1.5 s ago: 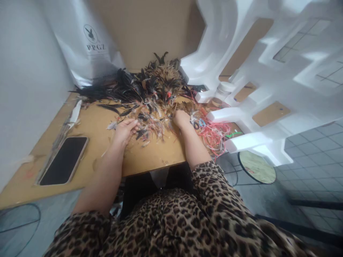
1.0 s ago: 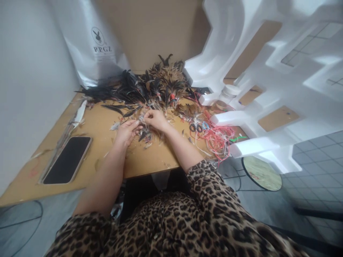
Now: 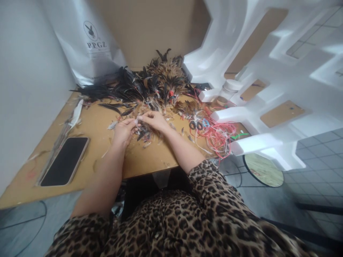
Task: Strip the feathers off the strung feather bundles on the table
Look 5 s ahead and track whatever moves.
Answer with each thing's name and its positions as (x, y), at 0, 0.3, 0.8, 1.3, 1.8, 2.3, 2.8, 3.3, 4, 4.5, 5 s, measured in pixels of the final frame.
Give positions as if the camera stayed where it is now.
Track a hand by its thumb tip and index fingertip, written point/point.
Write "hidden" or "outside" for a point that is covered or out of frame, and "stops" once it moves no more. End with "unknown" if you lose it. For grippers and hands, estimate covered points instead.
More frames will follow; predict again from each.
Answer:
small bunch of brown feathers: (137, 118) (137, 117) (137, 115) (136, 115) (134, 115) (135, 115) (135, 115) (134, 114) (142, 113) (139, 115) (139, 114)
right hand: (140, 119)/(141, 120) (141, 117)/(141, 119) (141, 117)/(144, 119) (141, 116)/(144, 119) (140, 117)/(141, 119) (141, 118)/(140, 116) (141, 118)/(141, 119) (139, 120)/(141, 122) (150, 115)/(150, 116) (143, 122)/(145, 124) (144, 114)/(146, 114)

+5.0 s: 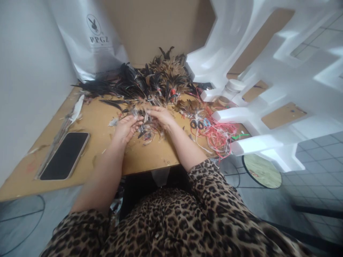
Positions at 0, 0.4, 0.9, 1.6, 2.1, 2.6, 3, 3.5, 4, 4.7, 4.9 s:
left hand: (138, 117)/(138, 118) (141, 119)/(141, 120) (141, 119)/(140, 120) (143, 120)/(142, 119) (134, 115)/(132, 119) (131, 115)/(130, 118) (132, 115)/(130, 118) (138, 118)/(137, 120) (141, 119)/(139, 121) (141, 120)/(140, 120) (142, 120)/(142, 120)
right hand: (146, 111)/(148, 111) (143, 114)/(147, 117) (141, 114)/(146, 118) (142, 115)/(146, 118) (142, 114)/(142, 116) (138, 124)/(139, 125) (141, 125)/(141, 126) (143, 114)/(146, 116) stops

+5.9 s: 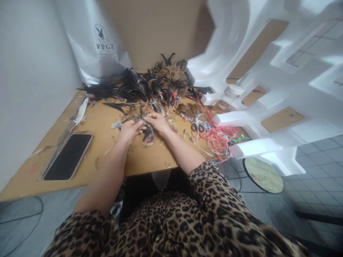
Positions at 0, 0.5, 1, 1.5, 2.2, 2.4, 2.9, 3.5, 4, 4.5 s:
left hand: (144, 122)/(143, 122) (144, 123)/(143, 125) (145, 124)/(144, 126) (143, 121)/(142, 124) (137, 118)/(138, 120) (141, 120)/(140, 124) (141, 121)/(141, 122) (141, 120)/(141, 123) (142, 122)/(142, 124) (146, 125)/(145, 130)
right hand: (144, 117)/(146, 119) (144, 119)/(145, 120) (143, 120)/(147, 123) (150, 116)/(151, 118) (149, 121)/(150, 123) stops

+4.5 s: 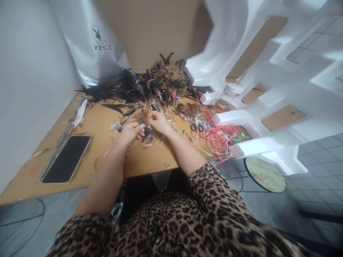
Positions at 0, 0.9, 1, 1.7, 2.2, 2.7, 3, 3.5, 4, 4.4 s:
left hand: (145, 126)/(144, 131) (150, 130)/(149, 133) (145, 125)/(145, 127) (147, 128)/(148, 131) (139, 120)/(139, 119) (142, 125)/(144, 118) (141, 125)/(145, 121) (142, 126)/(143, 124) (145, 125)/(144, 124) (145, 126)/(144, 126)
right hand: (148, 121)/(148, 120) (147, 122)/(147, 123) (148, 119)/(148, 120) (146, 121)/(147, 122) (140, 120)/(140, 120) (142, 118)/(142, 119) (144, 119)/(144, 121) (146, 122)/(148, 123) (147, 125)/(147, 126) (148, 127)/(146, 128)

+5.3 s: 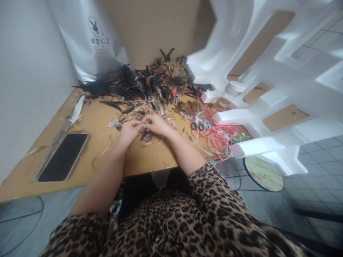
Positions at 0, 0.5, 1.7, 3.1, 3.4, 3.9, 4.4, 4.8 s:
small bunch of brown feathers: (142, 116) (143, 115) (143, 114) (142, 115) (143, 115) (142, 114) (143, 114) (153, 106)
right hand: (144, 126)/(143, 125) (145, 123)/(144, 125) (144, 122)/(144, 123) (145, 118)/(143, 117) (145, 123)/(142, 123) (144, 120)/(144, 122) (143, 116)/(146, 121) (154, 111)/(157, 114)

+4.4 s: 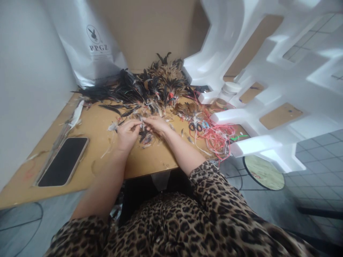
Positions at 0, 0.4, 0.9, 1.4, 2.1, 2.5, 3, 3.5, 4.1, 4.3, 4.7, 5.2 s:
small bunch of brown feathers: (141, 117) (151, 109) (183, 111) (187, 111) stops
brown and grey feather tuft: hidden hidden hidden (145, 116) (141, 114) (139, 117) stops
left hand: (139, 126)/(143, 124) (141, 126)/(142, 123) (134, 123)/(135, 121) (135, 122)/(136, 121) (134, 119)/(136, 120) (142, 123)/(143, 123) (141, 123)/(142, 123) (140, 124)/(139, 122) stops
right hand: (142, 118)/(145, 123) (153, 114)/(156, 117) (182, 117)/(181, 116) (152, 121)/(153, 121) (147, 117)/(149, 118) (143, 117)/(145, 118) (141, 120)/(141, 121) (144, 115)/(146, 117) (140, 122)/(139, 118) (142, 123)/(138, 121) (141, 118)/(142, 119) (141, 119)/(142, 120)

